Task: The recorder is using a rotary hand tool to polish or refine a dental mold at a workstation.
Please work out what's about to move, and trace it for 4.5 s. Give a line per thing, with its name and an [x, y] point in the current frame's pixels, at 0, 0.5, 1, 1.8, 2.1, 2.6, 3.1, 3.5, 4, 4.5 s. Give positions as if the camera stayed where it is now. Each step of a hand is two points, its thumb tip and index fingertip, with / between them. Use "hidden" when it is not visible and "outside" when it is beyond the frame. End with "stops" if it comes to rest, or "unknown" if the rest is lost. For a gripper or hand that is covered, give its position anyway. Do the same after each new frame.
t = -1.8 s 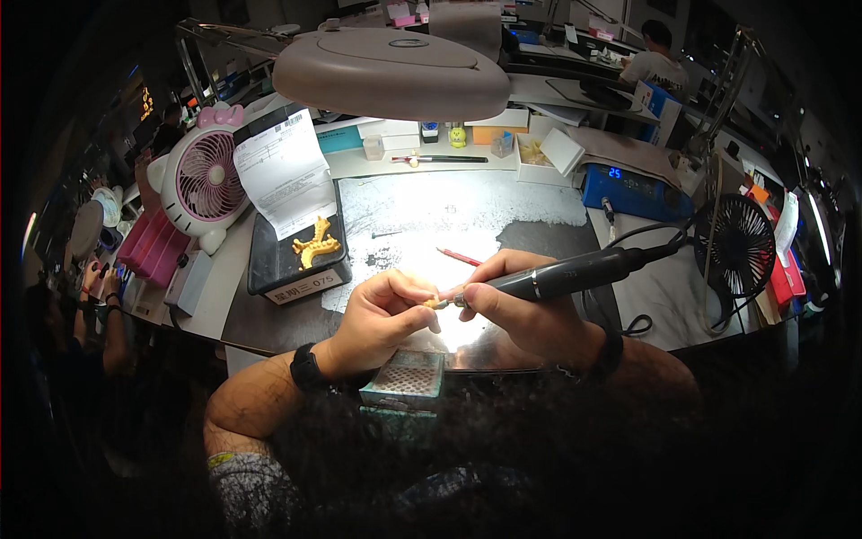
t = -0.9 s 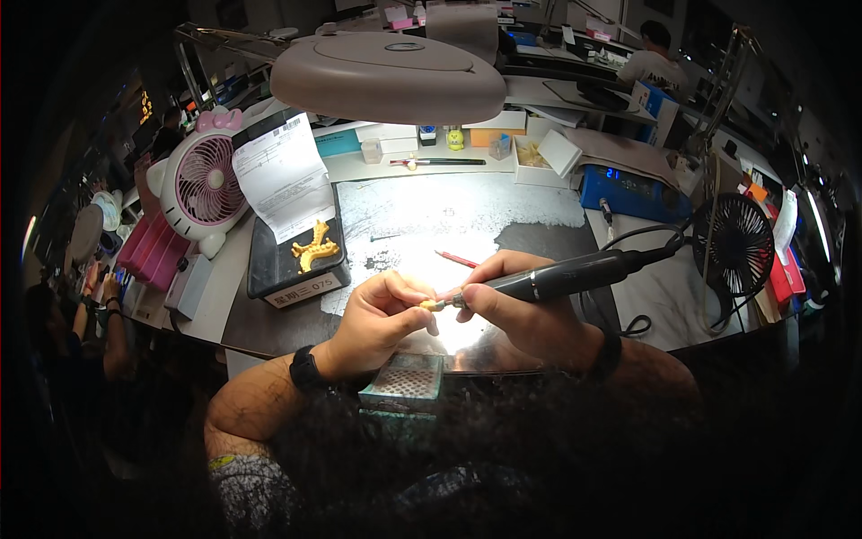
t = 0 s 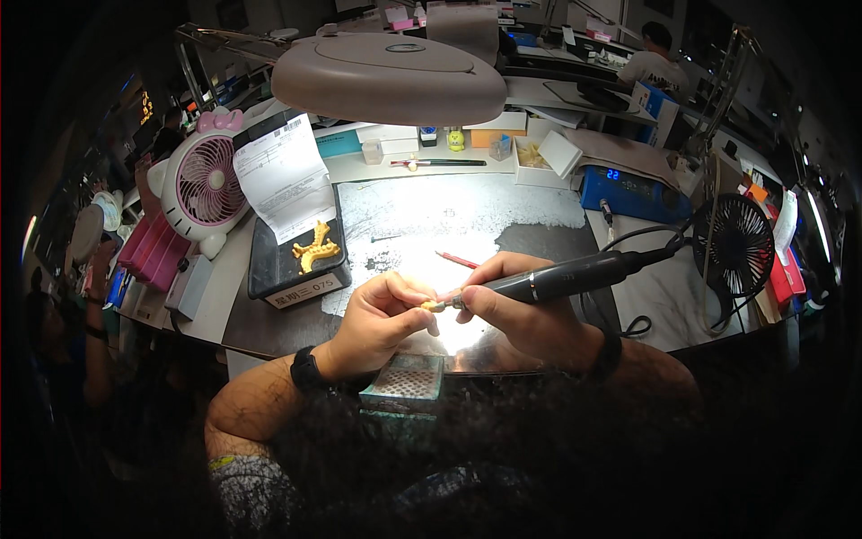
black rotary handpiece: [552, 282] [552, 282] [552, 282] [554, 292] [527, 324] [517, 341] [516, 344] [513, 341] [566, 253] [544, 211]
left hand: [426, 315]/[416, 304] [428, 315]/[417, 303] [426, 316]/[417, 303] [425, 314]/[422, 302] [422, 307]/[426, 303] [423, 304]/[421, 303] [421, 304]/[422, 304] [420, 301]/[427, 300] [423, 309]/[424, 295] [436, 306]/[433, 292]
right hand: [463, 296]/[463, 292] [463, 297]/[463, 292] [463, 296]/[463, 293] [463, 293]/[462, 275] [457, 308]/[456, 266] [449, 332]/[438, 301] [449, 332]/[439, 301] [450, 327]/[441, 295] [482, 237]/[469, 248] [491, 247]/[506, 257]

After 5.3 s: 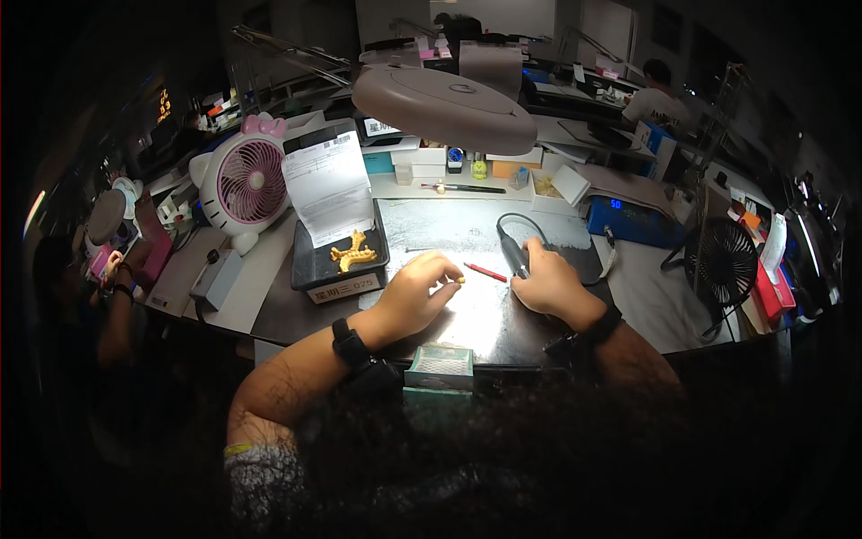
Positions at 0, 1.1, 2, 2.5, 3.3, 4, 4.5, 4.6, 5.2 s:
black rotary handpiece: [516, 260] [536, 250] stops
small yellow dental tooth mold: [461, 280] [471, 305] [473, 284] [466, 201] [472, 195] [474, 203] stops
left hand: [456, 288]/[457, 282] [466, 316]/[466, 304] [465, 293]/[466, 282] [457, 210]/[454, 200] [464, 204]/[463, 192] [464, 212]/[460, 201] [468, 218]/[462, 205] stops
right hand: [521, 278]/[530, 250] [481, 309]/[479, 302] [482, 292]/[482, 283] [473, 209]/[478, 204] [481, 200]/[488, 201] [485, 212]/[487, 206] [483, 219]/[484, 211] stops

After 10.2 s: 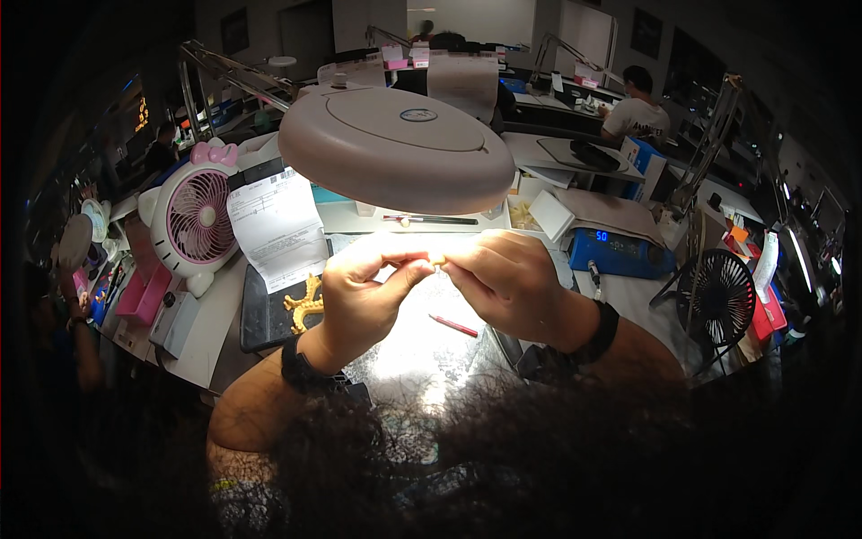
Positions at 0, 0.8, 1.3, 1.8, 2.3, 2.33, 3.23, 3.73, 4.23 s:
left hand: [421, 265]/[419, 254] [429, 266]/[421, 253] [420, 269]/[419, 253] [427, 264]/[419, 252] [428, 266]/[420, 253] [428, 266]/[420, 253] [429, 264]/[425, 257] [429, 272]/[423, 253] [432, 279]/[422, 264]

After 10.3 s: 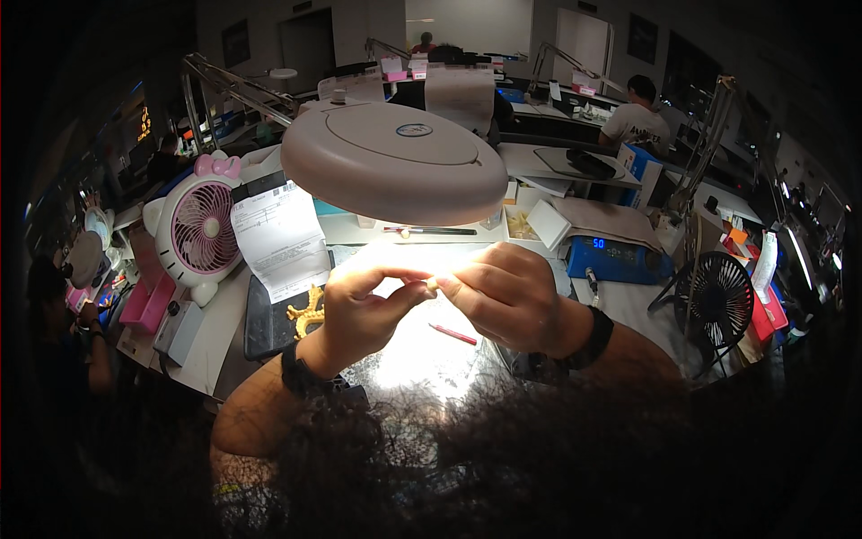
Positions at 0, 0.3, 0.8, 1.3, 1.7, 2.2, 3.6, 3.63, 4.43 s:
black rotary handpiece: [508, 357] [508, 357] [508, 357] [502, 340] [498, 331] [525, 280] [499, 383] [500, 382] [492, 401]
small yellow dental tooth mold: [432, 283] [433, 280] [429, 276] [469, 322] [420, 362] [427, 369] [430, 386] stops
left hand: [430, 286]/[424, 274] [431, 287]/[427, 273] [423, 284]/[423, 272] [463, 327]/[478, 314] [425, 371]/[422, 352] [428, 377]/[420, 365] [435, 396]/[418, 383] stops
right hand: [449, 299]/[443, 288] [448, 294]/[445, 287] [446, 291]/[456, 286] [481, 337]/[483, 325] [484, 353]/[514, 333] [512, 295]/[518, 313] [442, 389]/[439, 355] [442, 390]/[440, 356] [454, 390]/[443, 363]

